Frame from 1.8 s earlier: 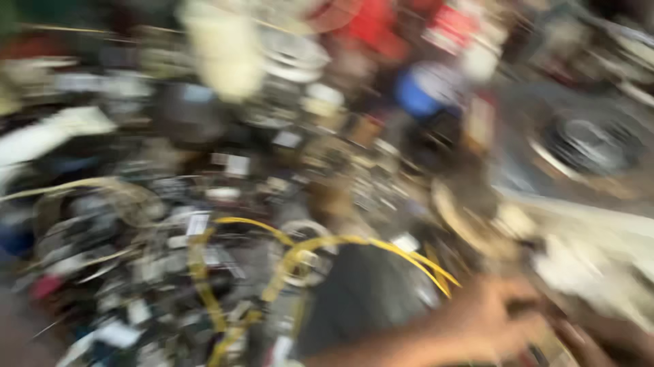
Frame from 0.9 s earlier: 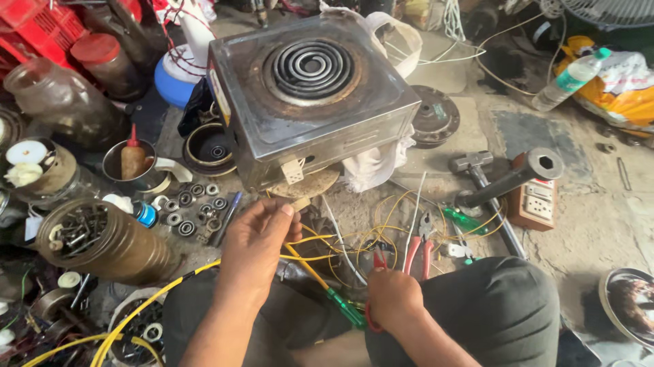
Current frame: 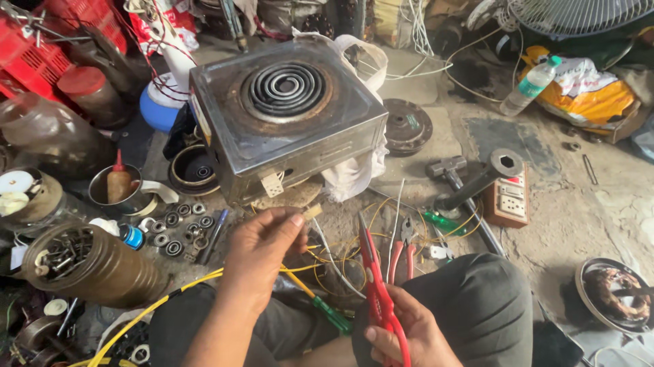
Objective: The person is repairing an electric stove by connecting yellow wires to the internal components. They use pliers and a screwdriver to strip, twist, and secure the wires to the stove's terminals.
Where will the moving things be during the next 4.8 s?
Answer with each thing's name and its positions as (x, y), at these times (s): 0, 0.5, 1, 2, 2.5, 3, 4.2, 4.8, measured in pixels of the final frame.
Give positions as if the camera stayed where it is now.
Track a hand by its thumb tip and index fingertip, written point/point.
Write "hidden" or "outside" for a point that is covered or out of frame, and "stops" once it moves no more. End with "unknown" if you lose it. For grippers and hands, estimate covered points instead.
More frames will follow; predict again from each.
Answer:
red-handled scissors: (379, 294) (360, 285) (363, 286) hidden hidden hidden (361, 279) (361, 279)
yellow two-core wire: (176, 293) (176, 293) (176, 293) hidden hidden hidden (153, 311) (122, 330)
beige insulating sleeve: (311, 212) (328, 225) (323, 234) hidden hidden hidden (374, 263) (353, 255)
left hand: (298, 220)/(302, 220) (312, 231)/(314, 230) (317, 235)/(321, 235) (391, 211)/(394, 202) (395, 205)/(395, 197) (400, 225)/(401, 213) (311, 270)/(317, 257) (307, 284)/(317, 260)
right hand: (370, 335)/(372, 291) (363, 329)/(364, 287) (363, 324)/(367, 285) unknown

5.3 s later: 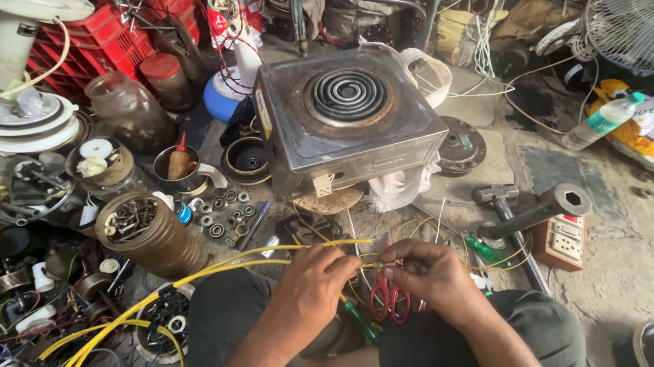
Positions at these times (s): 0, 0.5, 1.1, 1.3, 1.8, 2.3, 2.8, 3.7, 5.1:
yellow two-core wire: (169, 288) (145, 283) (144, 274) (136, 284) (124, 293) (118, 297) (117, 294) (115, 296) (156, 290)
beige insulating sleeve: (376, 265) (338, 237) hidden hidden hidden hidden hidden hidden hidden
short beige sleeve piece: hidden hidden (365, 228) (357, 229) (360, 225) (356, 234) (349, 239) (354, 233) hidden
left hand: (345, 278)/(357, 261) (326, 250)/(329, 236) (308, 235)/(299, 227) (306, 237)/(304, 223) (309, 242)/(310, 231) (312, 244)/(315, 234) (311, 249)/(313, 239) (309, 246)/(312, 235) (298, 230)/(301, 217)
right hand: (387, 273)/(383, 259) (400, 243)/(395, 236) (371, 233)/(371, 222) (360, 235)/(359, 221) (359, 235)/(359, 222) (365, 239)/(357, 228) (357, 247)/(351, 235) (361, 235)/(354, 225) (421, 220)/(419, 216)

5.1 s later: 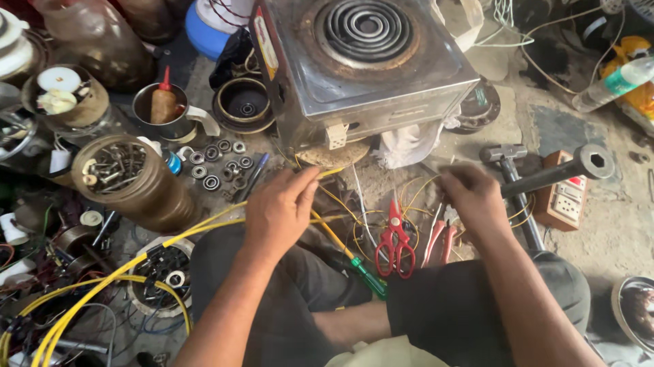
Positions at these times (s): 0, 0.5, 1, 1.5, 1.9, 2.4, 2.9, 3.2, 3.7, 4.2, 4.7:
yellow two-core wire: (155, 250) (146, 233) (144, 231) (170, 225) (171, 226) (173, 224) (172, 224) (172, 223) (170, 222) stops
small yellow tester screwdriver: hidden hidden hidden hidden (347, 177) (342, 164) (341, 165) (342, 170) (341, 167) (341, 181) (343, 184)
beige insulating sleeve: hidden (310, 205) (302, 192) (313, 195) (319, 200) (320, 199) (317, 194) stops
left hand: (316, 182)/(319, 168) (294, 163)/(296, 151) (284, 158)/(287, 143) (295, 153)/(293, 145) stops
right hand: (444, 174)/(440, 169) (376, 261)/(377, 261) (403, 267)/(409, 252) (395, 231)/(396, 226) (348, 193)/(350, 179) (347, 175)/(342, 165) (342, 178)/(344, 165) (350, 174)/(343, 168) (342, 174)/(344, 166) (348, 173)/(342, 171) (347, 173)/(341, 173)

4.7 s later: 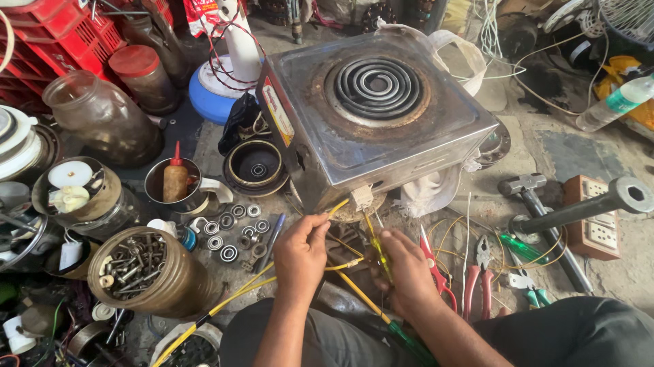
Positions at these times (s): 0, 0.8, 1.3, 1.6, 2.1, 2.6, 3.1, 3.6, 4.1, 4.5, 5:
yellow two-core wire: (202, 320) (207, 321) (205, 322) (207, 320) (206, 321) (244, 323) (236, 320) (252, 306) (253, 308) (253, 310) (239, 301)
steel electric coil stove: (374, 118) (374, 118) (374, 118) (374, 118) (379, 122) (371, 117) (368, 114) (364, 101) (363, 101) (364, 98) (384, 105)
small yellow tester screwdriver: (377, 247) (371, 235) (375, 242) (384, 244) (395, 207) (428, 197) (436, 187) (439, 181) (433, 182) (431, 186) (440, 210)
beige insulating sleeve: (353, 263) (355, 265) (355, 265) (358, 266) (359, 263) (405, 259) (394, 255) hidden hidden hidden hidden
left hand: (326, 223)/(324, 217) (327, 223)/(323, 217) (326, 222)/(322, 216) (326, 224)/(325, 218) (332, 224)/(331, 219) (378, 211)/(378, 200) (377, 206)/(372, 205) (378, 206)/(374, 200) (377, 207)/(374, 204) (386, 197)/(377, 194) (376, 202)/(380, 193)
right hand: (381, 236)/(373, 235) (376, 240)/(372, 231) (383, 240)/(372, 238) (394, 245)/(382, 243) (379, 202)/(377, 204) (419, 172)/(410, 184) (430, 158)/(429, 168) (436, 151)/(432, 167) (428, 154)/(428, 163) (425, 156)/(420, 167) (444, 194)/(425, 199)

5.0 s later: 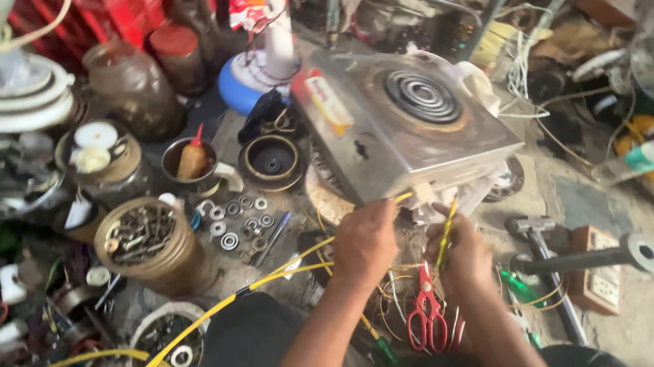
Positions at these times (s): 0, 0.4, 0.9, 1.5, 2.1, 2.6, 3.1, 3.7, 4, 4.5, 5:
yellow two-core wire: (243, 292) (275, 295) (302, 292) (299, 290) (299, 292) (298, 293) (302, 294) (308, 297) (308, 294) stops
small yellow tester screwdriver: (446, 236) (440, 225) (438, 223) (436, 221) (440, 217) (436, 221) (434, 222) (438, 219) (440, 218) (442, 216) (455, 212)
left hand: (387, 218)/(391, 210) (407, 206)/(408, 200) (412, 201)/(413, 195) (408, 202)/(410, 195) (407, 203)/(409, 195) (405, 203)/(406, 197) (407, 203)/(408, 197) (405, 203)/(405, 197) (404, 194)/(404, 189) stops
right hand: (451, 222)/(433, 224) (449, 238)/(439, 223) (451, 231)/(435, 218) (447, 231)/(433, 218) (447, 228)/(439, 216) (450, 228)/(432, 218) (447, 231)/(430, 218) (450, 227)/(433, 214) (449, 237)/(436, 218) (452, 229)/(438, 211) (460, 225)/(457, 213)

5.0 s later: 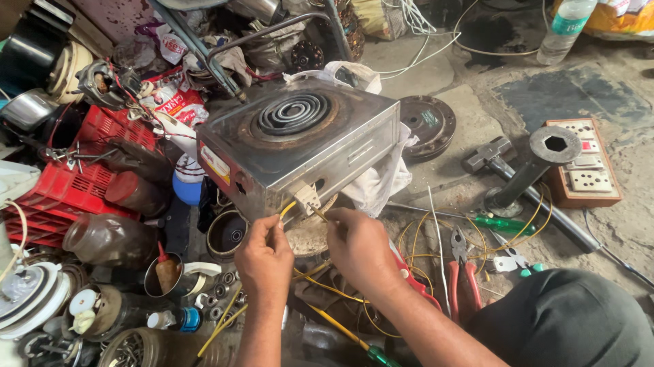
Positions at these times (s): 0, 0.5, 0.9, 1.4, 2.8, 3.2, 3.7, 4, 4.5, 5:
yellow two-core wire: (198, 359) (205, 347) (226, 353) outside outside outside outside outside outside (198, 350)
small yellow tester screwdriver: (323, 217) (326, 221) (335, 246) (338, 248) (347, 215) (341, 215) (336, 217) (329, 217) (359, 227) hidden
left hand: (278, 223)/(276, 219) (281, 227)/(279, 222) (293, 252)/(290, 248) (292, 252)/(290, 247) (305, 253)/(297, 241) (286, 249)/(283, 244) (277, 258)/(272, 255) (272, 258)/(267, 255) (281, 251)/(276, 247) (296, 247)/(290, 242)
right hand: (331, 227)/(329, 215) (332, 229)/(329, 219) (332, 252)/(333, 233) (336, 256)/(337, 239) (322, 227)/(330, 216) (316, 228)/(321, 223) (314, 234)/(320, 230) (309, 235)/(315, 232) (340, 240)/(341, 232) (363, 270)/(365, 271)

